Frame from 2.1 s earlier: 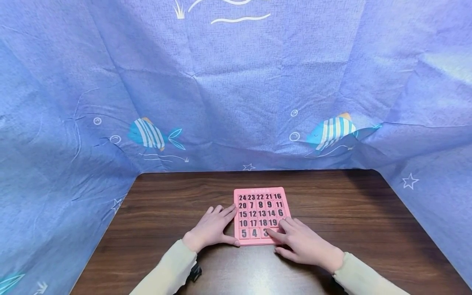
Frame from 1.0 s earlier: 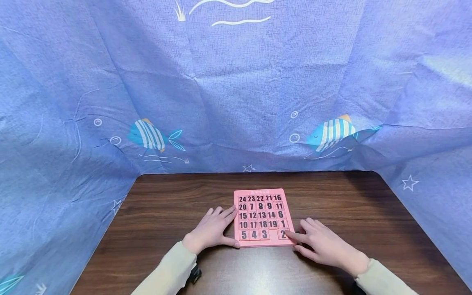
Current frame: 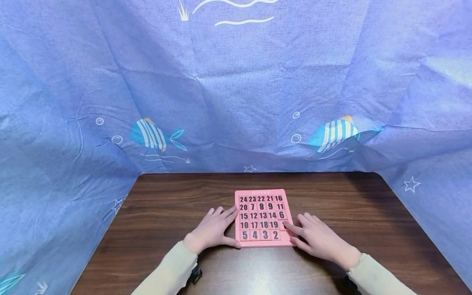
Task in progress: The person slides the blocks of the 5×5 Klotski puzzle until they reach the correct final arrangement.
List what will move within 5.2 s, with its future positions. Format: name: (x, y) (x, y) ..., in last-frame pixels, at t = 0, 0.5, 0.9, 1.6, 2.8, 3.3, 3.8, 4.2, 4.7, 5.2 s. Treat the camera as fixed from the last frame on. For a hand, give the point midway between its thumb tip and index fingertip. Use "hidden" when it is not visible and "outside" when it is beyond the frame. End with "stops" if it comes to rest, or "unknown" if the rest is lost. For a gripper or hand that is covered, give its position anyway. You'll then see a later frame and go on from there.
pink number 1 tile: (284, 225) (286, 235) stops
pink number 6 tile: (282, 215) (282, 215) (282, 215) (283, 220) (283, 225) stops
pink number 11 tile: (280, 206) (280, 206) (280, 206) (280, 206) (280, 207) (282, 215) stops
right hand: (288, 234) (290, 244) (287, 236) (287, 233) (285, 217) (287, 225) (279, 218) (273, 216) (279, 217) (273, 214)

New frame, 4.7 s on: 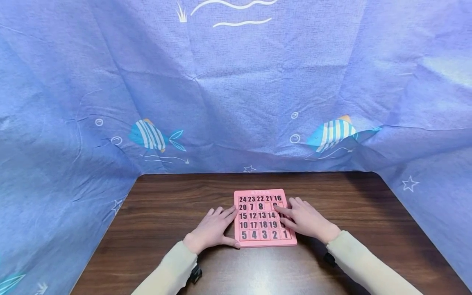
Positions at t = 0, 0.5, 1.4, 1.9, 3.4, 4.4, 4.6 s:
right hand: (278, 216) (272, 214) (276, 211) (278, 207) (260, 206) (255, 206) (248, 206)

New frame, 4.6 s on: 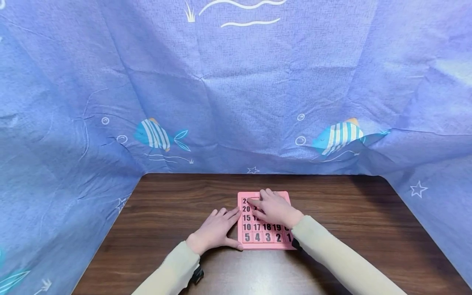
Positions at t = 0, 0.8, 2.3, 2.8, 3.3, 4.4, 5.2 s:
pink number 5 tile: (247, 238) (247, 238) (247, 238) (247, 238) (247, 238) (247, 227) (247, 226)
pink number 10 tile: (247, 227) (247, 227) (247, 227) (246, 227) (246, 220) stops
right hand: (252, 208) (254, 217) (251, 218) (249, 234) (249, 229) (250, 233) (260, 245)

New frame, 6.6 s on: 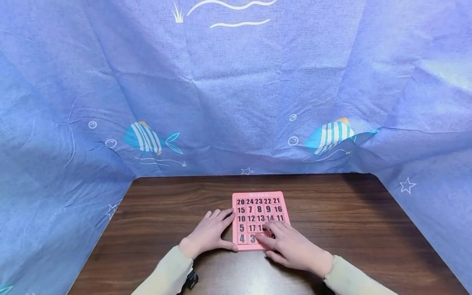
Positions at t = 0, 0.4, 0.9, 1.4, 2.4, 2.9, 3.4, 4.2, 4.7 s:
pink number 2 tile: hidden (274, 238) (271, 238) (266, 239) stops
pink number 6 tile: hidden (282, 227) (282, 227) (282, 227) (282, 228) (284, 237) stops
pink number 11 tile: (280, 218) (280, 218) (280, 218) (280, 218) (280, 218) (282, 228) (282, 228) (282, 228) hidden
right hand: (261, 246) (282, 244) (282, 245) (277, 248) (282, 220) (284, 230) (274, 211) (273, 213) (261, 210)

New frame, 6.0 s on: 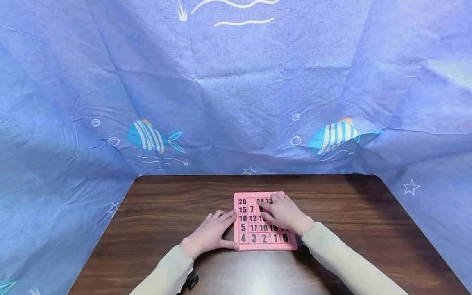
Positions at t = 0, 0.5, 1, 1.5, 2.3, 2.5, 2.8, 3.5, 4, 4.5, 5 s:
pink number 4 tile: (243, 238) (243, 238) (243, 238) (243, 238) (243, 238) (243, 238) (243, 238) (243, 238) (243, 238) (243, 237) (243, 227)
pink number 5 tile: (243, 228) (243, 228) (243, 228) (243, 228) (243, 228) (243, 228) (243, 228) (243, 227) (243, 218) stops
right hand: (260, 209) (246, 210) (254, 209) (246, 218) (248, 225) (248, 226) (248, 218) (250, 235) (249, 226) (251, 247) (250, 236)

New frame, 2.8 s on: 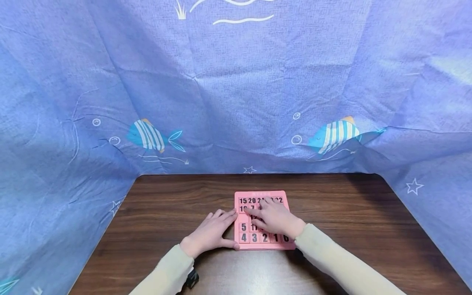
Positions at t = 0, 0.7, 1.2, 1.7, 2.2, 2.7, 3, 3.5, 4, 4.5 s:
pink number 2 tile: (265, 238) (265, 238) (265, 238) (265, 238) (265, 238) (265, 238) (265, 238) (264, 238) (255, 237) (254, 238)
pink number 3 tile: (254, 238) (254, 238) (254, 238) (254, 238) (254, 238) (254, 238) (244, 238) stops
pink number 4 tile: (244, 238) (244, 238) (244, 238) (243, 237) (243, 227) stops
pink number 5 tile: (244, 227) (243, 226) (243, 217) stops
right hand: (248, 218) (250, 234) (250, 225) (251, 247) (250, 236) (260, 247) (250, 247) (269, 246) (260, 247) (275, 246)

